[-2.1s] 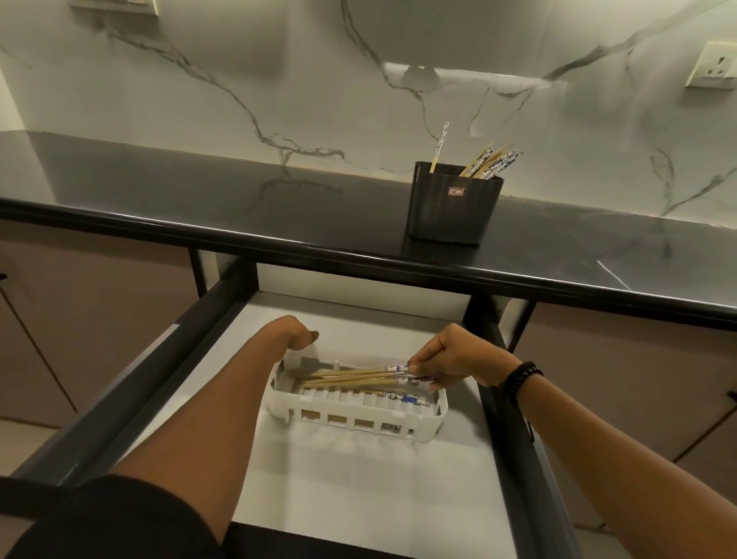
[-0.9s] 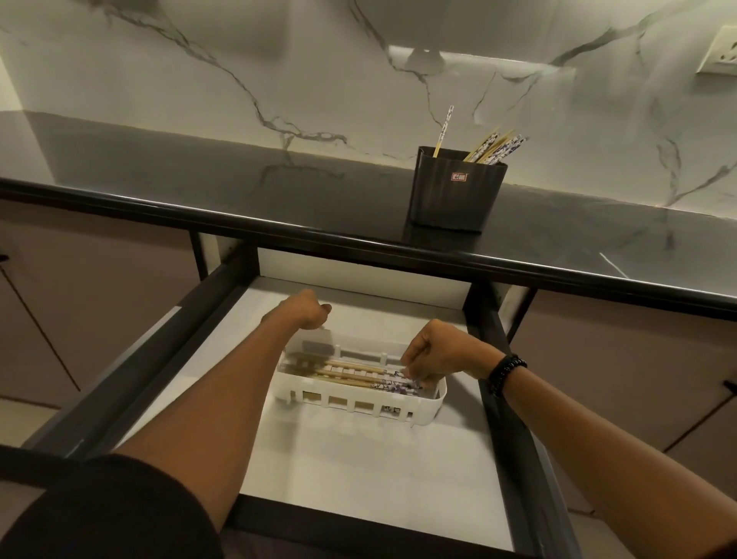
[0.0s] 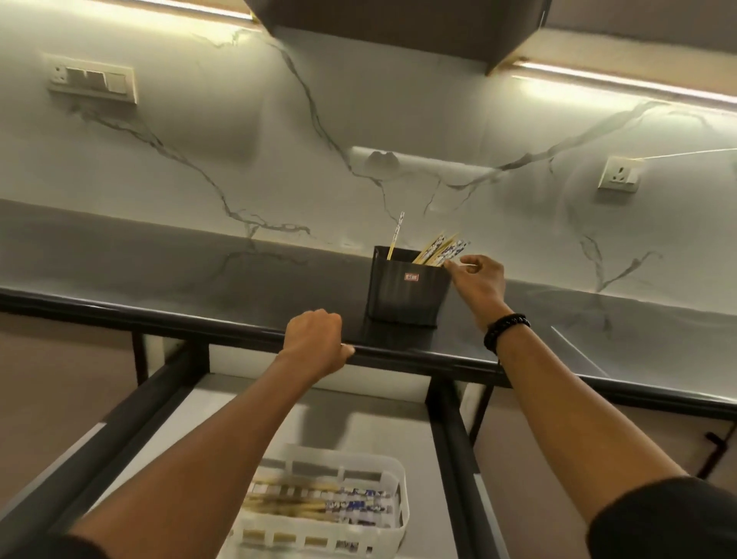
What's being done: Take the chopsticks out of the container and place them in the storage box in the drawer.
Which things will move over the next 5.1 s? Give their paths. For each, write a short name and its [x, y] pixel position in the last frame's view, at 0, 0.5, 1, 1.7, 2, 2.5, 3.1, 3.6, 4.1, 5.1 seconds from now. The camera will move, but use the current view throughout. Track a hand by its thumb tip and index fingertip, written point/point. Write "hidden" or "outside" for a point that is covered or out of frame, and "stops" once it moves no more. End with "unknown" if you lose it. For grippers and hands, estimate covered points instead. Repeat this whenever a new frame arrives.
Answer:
bunch of wooden chopsticks with blue-white ends: hidden hidden [429, 250] [421, 242] [422, 241] [438, 237] [447, 239] [476, 235] [451, 291] [346, 338]
left hand: [355, 340]/[329, 337] [357, 339]/[333, 322] [359, 339]/[334, 324] [359, 339]/[336, 326] [357, 338]/[336, 325] [355, 342]/[336, 332] [357, 339]/[326, 342] [365, 310]/[357, 334] [365, 346]/[365, 367] [312, 328]/[329, 327]
right hand: [445, 258]/[459, 258] [441, 245]/[448, 243] [425, 235]/[431, 238] [426, 221]/[443, 210] [416, 232]/[415, 238] [434, 218]/[430, 224] [450, 213]/[449, 205] [495, 202]/[498, 195] [477, 264]/[474, 258] [438, 329]/[401, 331]

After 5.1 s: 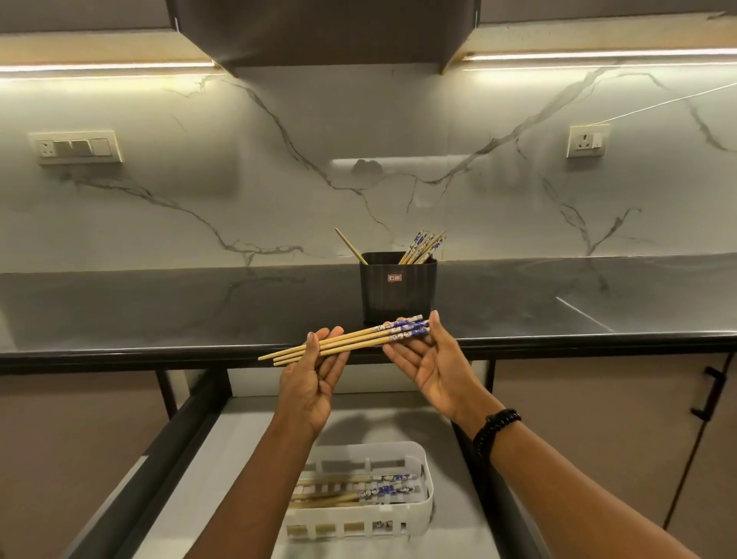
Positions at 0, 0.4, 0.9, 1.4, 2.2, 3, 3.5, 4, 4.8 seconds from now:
bunch of wooden chopsticks with blue-white ends: [348, 340] [346, 340] [337, 347] [331, 361] [330, 361] [326, 360] [325, 362] [327, 360] [332, 364]
left hand: [316, 336]/[332, 332] [309, 337]/[325, 333] [311, 339]/[326, 337] [309, 350]/[324, 349] [316, 352]/[328, 351] [316, 351]/[327, 351] [310, 349]/[319, 348] stops
right hand: [429, 316]/[397, 324] [433, 315]/[401, 319] [419, 328]/[403, 321] [398, 361]/[390, 349] [403, 343]/[381, 343] [394, 360]/[385, 352] [394, 364]/[383, 356] [403, 348]/[384, 344] [391, 371]/[384, 363]

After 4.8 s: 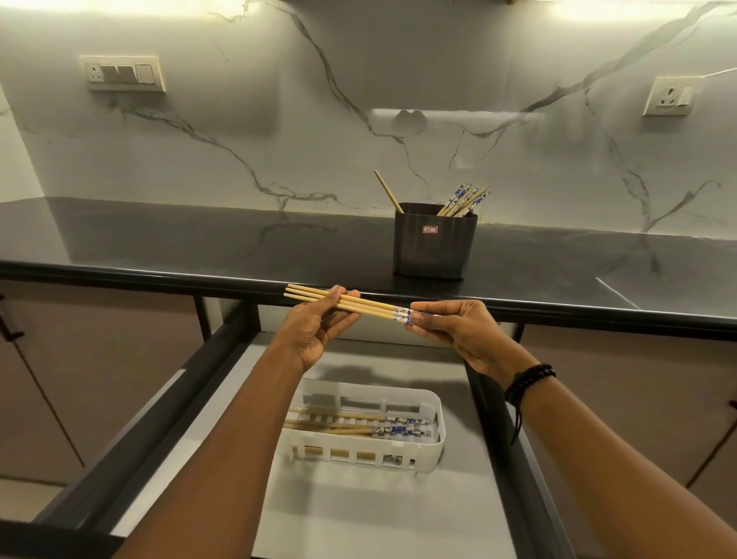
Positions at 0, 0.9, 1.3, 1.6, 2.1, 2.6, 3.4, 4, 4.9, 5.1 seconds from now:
bunch of wooden chopsticks with blue-white ends: [359, 305] [354, 403] [358, 419] [358, 422] [358, 422] [358, 422] hidden hidden hidden hidden
bunch of wooden chopsticks with blue-white ends: hidden hidden hidden hidden hidden [456, 205] [446, 194] [459, 194] [498, 160] [479, 181]
left hand: [340, 292]/[347, 293] [308, 365]/[286, 373] [306, 365]/[285, 368] [307, 364]/[287, 367] [358, 295]/[348, 300] [380, 281]/[362, 284] [385, 278]/[367, 277] [382, 280]/[364, 283] [409, 232]/[397, 265] [402, 230]/[403, 262]
right hand: [418, 318]/[411, 310] [404, 392]/[399, 391] [405, 403]/[403, 402] [404, 400]/[402, 398] [416, 303]/[416, 309] [471, 209]/[490, 209] [458, 176]/[456, 174] [470, 171]/[470, 171] [544, 126]/[551, 122] [534, 161]/[541, 158]

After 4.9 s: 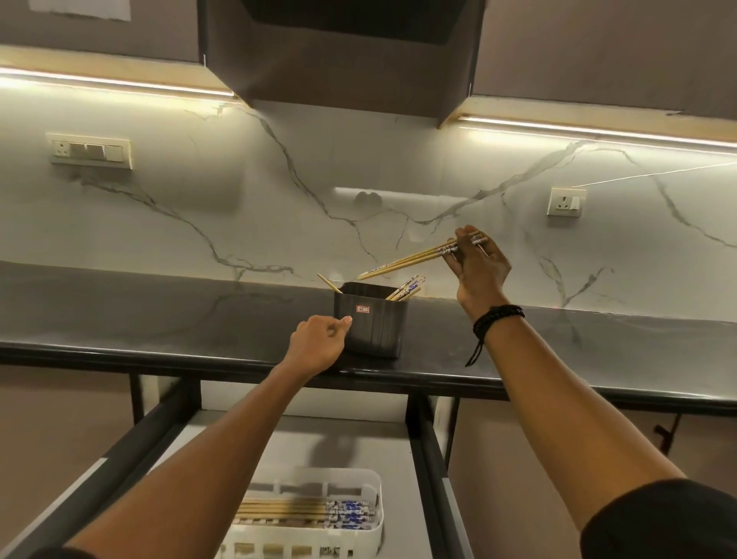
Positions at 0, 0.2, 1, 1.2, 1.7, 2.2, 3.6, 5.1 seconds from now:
bunch of wooden chopsticks with blue-white ends: [421, 257] [407, 274] [355, 357] [362, 363] [359, 398] [353, 405] [330, 364] [313, 367]
left hand: [349, 315]/[337, 345] [342, 313]/[343, 342] [309, 354]/[316, 355] [280, 346]/[289, 347] [339, 350]/[347, 335] [363, 381]/[353, 353] [316, 358]/[325, 357] [315, 358]/[322, 355]
right hand: [454, 234]/[459, 231] [448, 261]/[454, 258] [394, 358]/[391, 355] [419, 354]/[414, 353] [389, 364]/[382, 362] [369, 374]/[366, 366] [415, 348]/[381, 346] [391, 364]/[382, 352]

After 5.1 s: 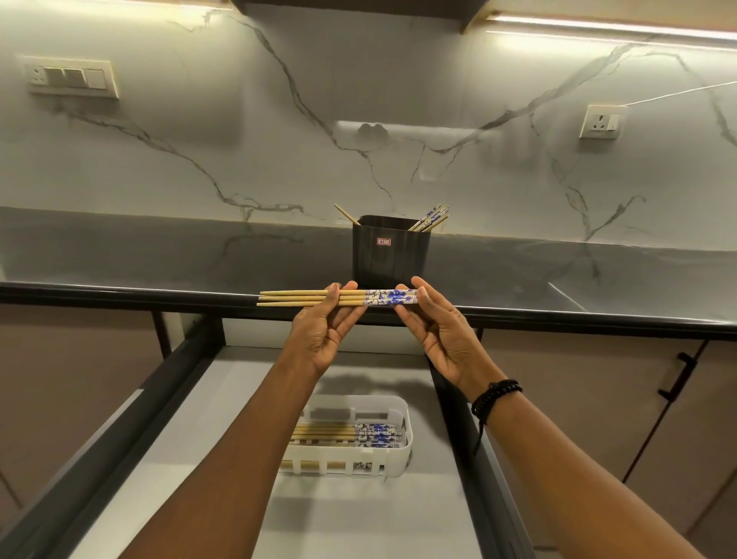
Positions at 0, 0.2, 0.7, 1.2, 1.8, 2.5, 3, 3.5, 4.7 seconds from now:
bunch of wooden chopsticks with blue-white ends: [339, 299] [340, 298] [340, 298] [331, 299] [337, 296] [340, 298] [338, 302] [344, 303] [354, 346]
left hand: [339, 289]/[346, 287] [339, 291]/[347, 289] [337, 290]/[345, 286] [335, 291]/[342, 287] [337, 289]/[345, 284] [334, 289]/[345, 288] [336, 293]/[345, 294] [330, 290]/[340, 291] [299, 325]/[298, 330]
right hand: [421, 293]/[411, 281] [423, 293]/[411, 282] [422, 292]/[407, 285] [408, 299]/[402, 289] [414, 300]/[405, 296] [423, 289]/[402, 288] [407, 304]/[399, 295] [408, 307]/[399, 295] [414, 343]/[409, 338]

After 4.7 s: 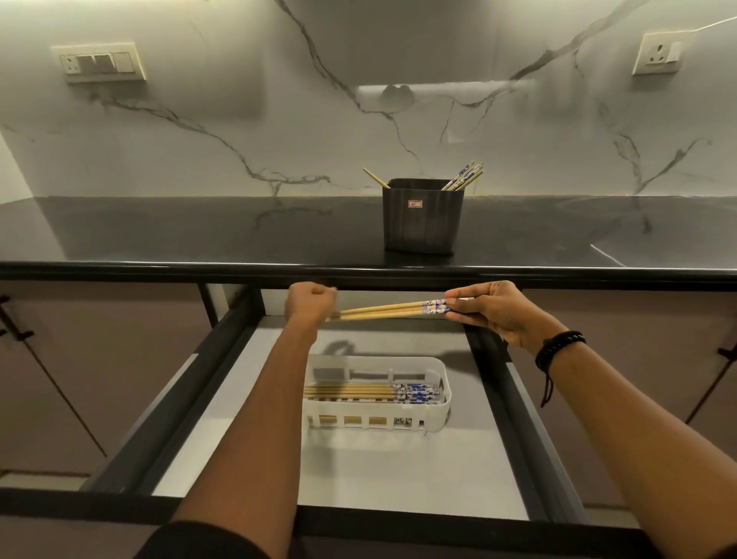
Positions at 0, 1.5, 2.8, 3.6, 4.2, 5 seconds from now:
bunch of wooden chopsticks with blue-white ends: [389, 310] [368, 391] [371, 391] [371, 391] hidden hidden
bunch of wooden chopsticks with blue-white ends: [459, 180] [459, 180] [459, 180] [459, 180] [459, 176] [432, 164]
single wooden chopstick: [379, 180] [379, 180] [379, 180] [379, 180] [393, 178] [411, 172]
left hand: [335, 291]/[334, 296] [370, 397]/[364, 392] [386, 357]/[383, 348] [387, 191]/[367, 193] [395, 181]/[398, 179] [416, 169]/[417, 171]
right hand: [450, 304]/[445, 300] [409, 390]/[409, 382] [405, 353]/[415, 354] [459, 184]/[464, 190] [454, 182]/[470, 172] [422, 177]/[428, 168]

